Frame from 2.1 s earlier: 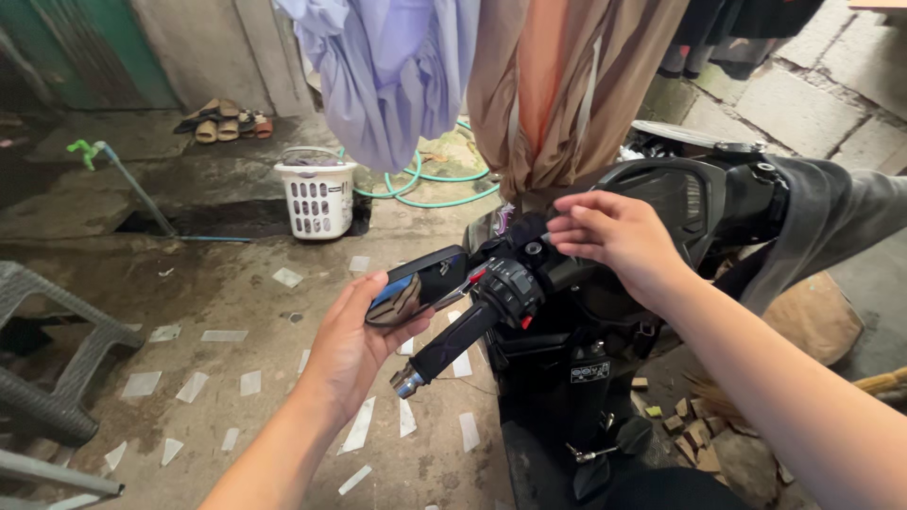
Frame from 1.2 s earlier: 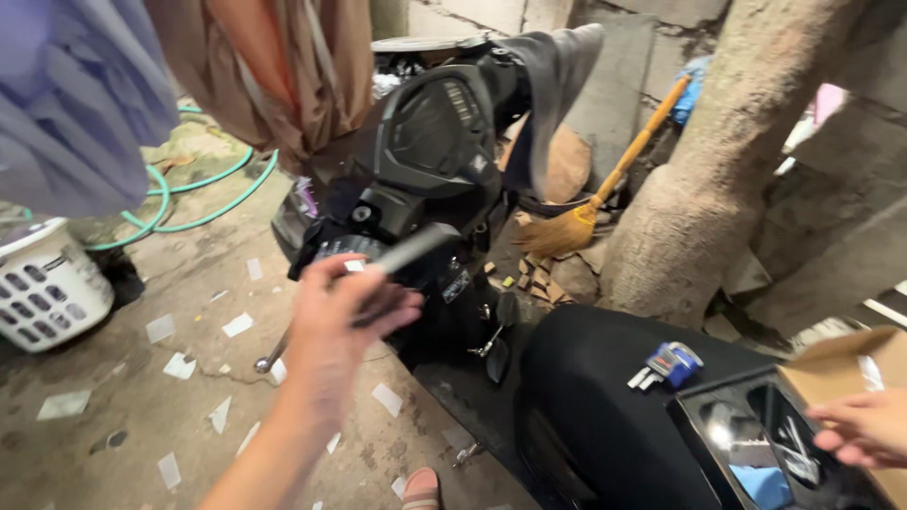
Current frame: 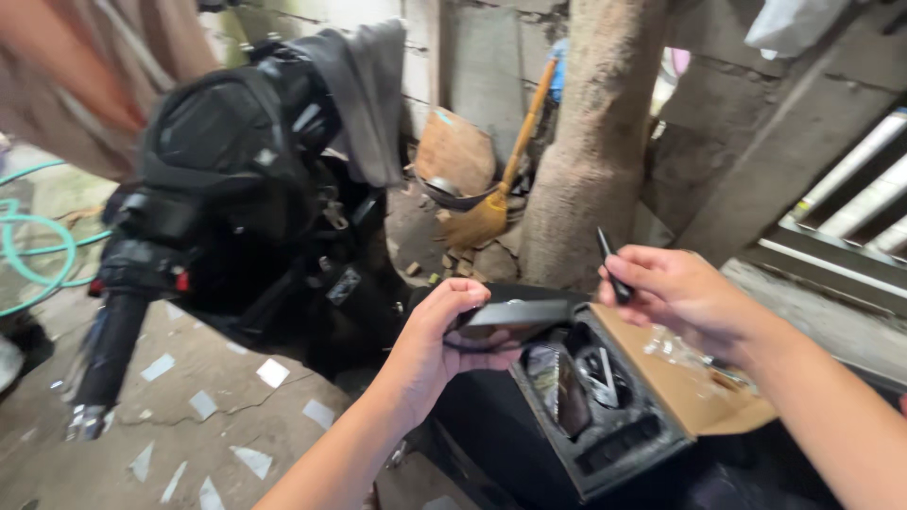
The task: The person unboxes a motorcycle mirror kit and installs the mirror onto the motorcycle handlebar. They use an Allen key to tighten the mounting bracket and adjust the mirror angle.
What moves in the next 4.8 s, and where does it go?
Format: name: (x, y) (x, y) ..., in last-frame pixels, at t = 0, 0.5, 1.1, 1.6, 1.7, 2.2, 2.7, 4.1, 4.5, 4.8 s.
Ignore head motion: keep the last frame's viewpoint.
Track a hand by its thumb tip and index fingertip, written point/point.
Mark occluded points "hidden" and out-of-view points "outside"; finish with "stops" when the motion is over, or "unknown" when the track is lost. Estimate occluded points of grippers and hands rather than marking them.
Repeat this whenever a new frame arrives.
black mirror head with blue glass: (510, 323) (484, 365) (544, 395) (497, 345) (453, 335) (191, 310) (10, 310) outside outside outside
black tapered mirror stem: (612, 265) (629, 346) (646, 398) (501, 307) (456, 299) (213, 277) (26, 274) (4, 220) outside outside
left hand: (472, 296)/(481, 300) (452, 328)/(463, 339) (513, 353)/(522, 361) (436, 315)/(453, 316) (391, 308)/(407, 310) (106, 303)/(138, 293) outside outside outside outside
right hand: (619, 266)/(612, 288) (646, 353)/(644, 352) (673, 411)/(661, 395) (540, 308)/(529, 291) (493, 298)/(484, 281) (245, 261)/(253, 255) (58, 265)/(74, 251) (32, 229)/(4, 217) outside outside

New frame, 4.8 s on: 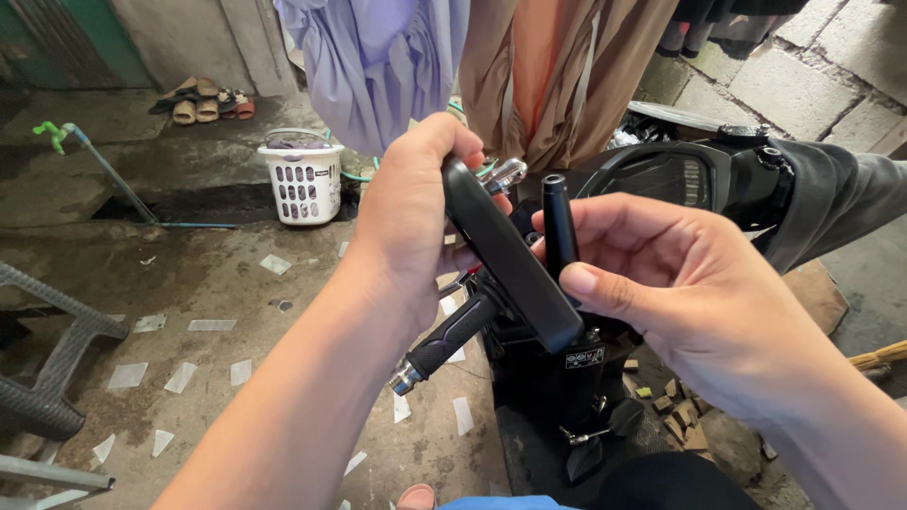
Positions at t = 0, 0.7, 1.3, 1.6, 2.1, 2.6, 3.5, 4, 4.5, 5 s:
black mirror head with blue glass: (510, 258) (533, 257) (520, 270) (493, 272) (454, 259) (439, 268) outside outside outside (779, 435)
black tapered mirror stem: (560, 231) (545, 225) (527, 231) (511, 230) (472, 202) (464, 223) outside outside outside (835, 379)
left hand: (468, 142)/(475, 164) (471, 169)/(496, 205) (485, 213)/(506, 239) (458, 233)/(478, 248) (414, 240)/(441, 249) (406, 247)/(425, 256) outside outside outside (711, 354)/(733, 386)
right hand: (573, 276)/(537, 232) (580, 244)/(560, 220) (551, 231)/(549, 206) (531, 198)/(509, 209) (518, 198)/(487, 194) (506, 202)/(480, 203) outside outside outside outside

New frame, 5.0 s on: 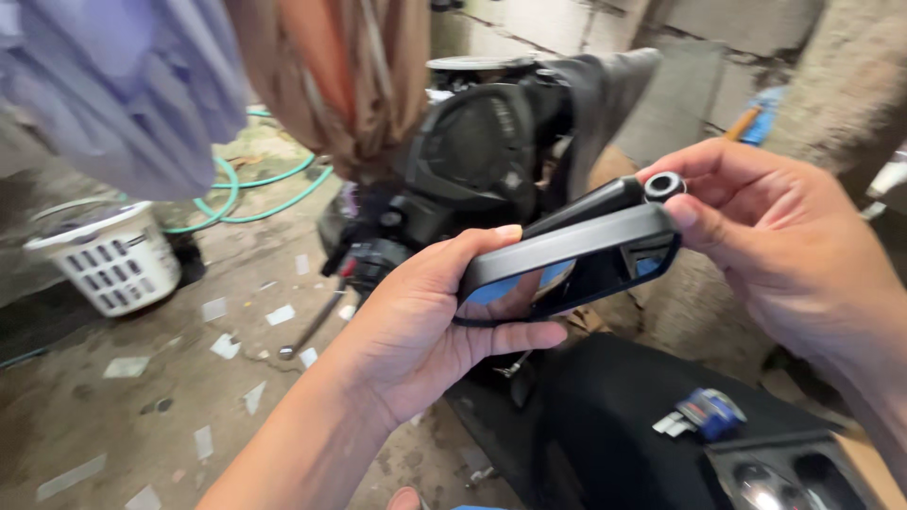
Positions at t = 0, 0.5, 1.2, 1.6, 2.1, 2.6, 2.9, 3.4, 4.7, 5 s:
black mirror head with blue glass: (570, 266) (514, 218) (643, 217) (656, 224) (634, 252) (403, 277) (347, 264) (347, 271) (336, 264) (332, 276)
black tapered mirror stem: (584, 207) (526, 157) (659, 154) (671, 159) (637, 186) (402, 223) (348, 221) (354, 227) (341, 233) (333, 246)
black elbow mounting bracket: (665, 187) (608, 133) (733, 118) (771, 133) (722, 151) (441, 198) (367, 200) (374, 208) (385, 211) (413, 229)
left hand: (504, 229)/(532, 247) (450, 191)/(488, 210) (579, 182)/(608, 210) (580, 199)/(613, 217) (563, 214)/(587, 241) (359, 261)/(379, 273) (311, 248)/(321, 259) (320, 262)/(333, 269) (300, 240)/(314, 249) (247, 199)/(289, 245)
right hand: (682, 205)/(652, 179) (629, 111)/(601, 110) (772, 116)/(748, 81) (821, 116)/(814, 82) (794, 144)/(742, 79) (463, 213)/(436, 155) (381, 218)/(351, 191) (391, 217)/(362, 200) (363, 228)/(345, 229) (359, 242)/(343, 249)

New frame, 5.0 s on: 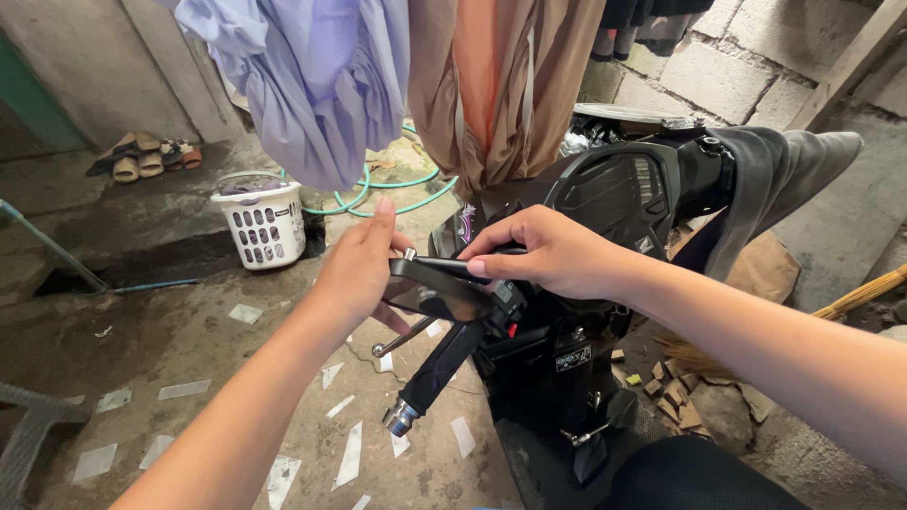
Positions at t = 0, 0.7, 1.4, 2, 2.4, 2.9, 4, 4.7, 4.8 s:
black mirror head with blue glass: (437, 290) (451, 449) (452, 345) (393, 324) (404, 335) (382, 322) (372, 305) stops
black tapered mirror stem: (448, 265) (521, 345) (526, 308) (479, 282) (494, 293) (475, 282) (437, 258) stops
black elbow mounting bracket: (527, 269) (582, 327) hidden hidden hidden hidden hidden (478, 234) (476, 238)
left hand: (387, 203)/(407, 251) (454, 336)/(459, 387) (468, 414)/(466, 316) (388, 266)/(418, 297) (403, 285)/(441, 315) (378, 273)/(425, 276) (377, 268)/(399, 297) (389, 261)/(406, 288) (393, 262)/(407, 293)
right hand: (473, 268)/(455, 270) (546, 321)/(524, 337) (548, 288)/(527, 301) (488, 267)/(467, 282) (496, 281)/(479, 293) (487, 275)/(463, 280) (462, 252)/(439, 247) (452, 256)/(430, 248) (451, 258)/(431, 250)

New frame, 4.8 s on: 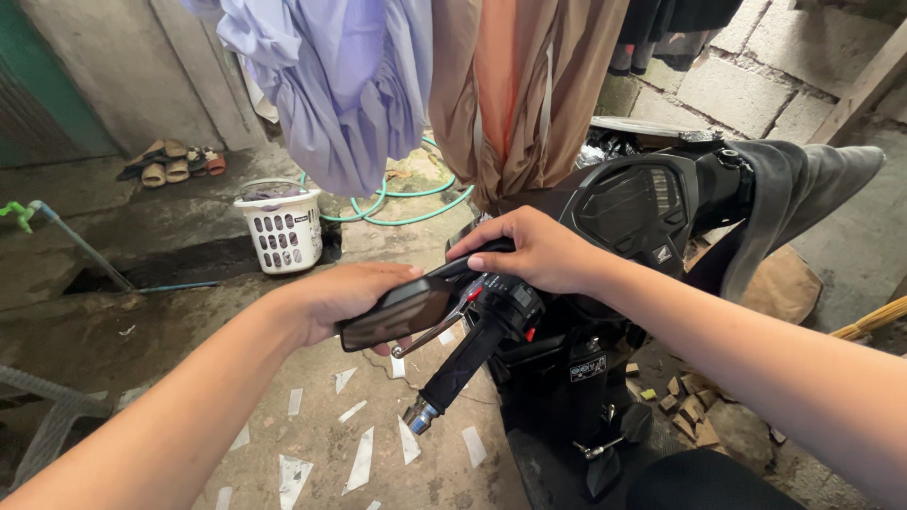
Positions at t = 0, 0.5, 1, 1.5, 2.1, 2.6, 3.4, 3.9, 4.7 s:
black mirror head with blue glass: (398, 312) (395, 323) (403, 325) (410, 327) (424, 329) (479, 330) outside outside hidden
black tapered mirror stem: (453, 266) (458, 271) (465, 270) (474, 263) (483, 261) (549, 268) outside outside hidden
black elbow mounting bracket: (497, 246) (493, 256) (497, 256) (502, 246) (506, 245) (581, 249) hidden hidden hidden
left hand: (416, 268)/(428, 298) (422, 291)/(435, 310) (429, 285)/(448, 310) (427, 277)/(460, 303) (443, 289)/(467, 315) (501, 286)/(528, 321) outside outside unknown
right hand: (472, 265)/(453, 257) (505, 249)/(479, 231) (505, 263)/(488, 227) (507, 256)/(496, 218) (509, 261)/(483, 242) (581, 266)/(565, 247) outside unknown

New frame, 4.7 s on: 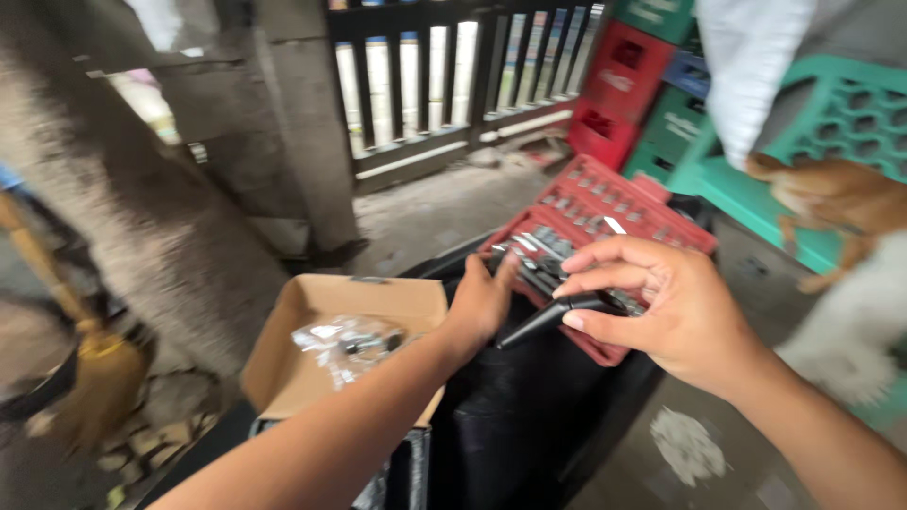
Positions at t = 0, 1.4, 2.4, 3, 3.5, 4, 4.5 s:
black mirror head with blue glass: (489, 265) (554, 209) hidden hidden (548, 226) stops
black tapered mirror stem: (531, 326) (617, 314) (288, 496) (353, 497) (497, 383) (401, 434) (314, 440)
black elbow mounting bracket: (584, 303) (676, 302) (341, 470) (363, 437) (505, 336) (407, 378) (323, 387)
left hand: (516, 256)/(490, 246) (575, 232)/(530, 183) (287, 455)/(348, 485) (294, 427)/(376, 440) (455, 348)/(506, 348) (356, 391)/(412, 382) (264, 398)/(325, 403)
right hand: (579, 324)/(571, 271) (662, 319)/(663, 272) outside/(197, 354) (348, 509)/(310, 336) (528, 291)/(491, 286) (404, 347)/(404, 327) (437, 304)/(438, 299)

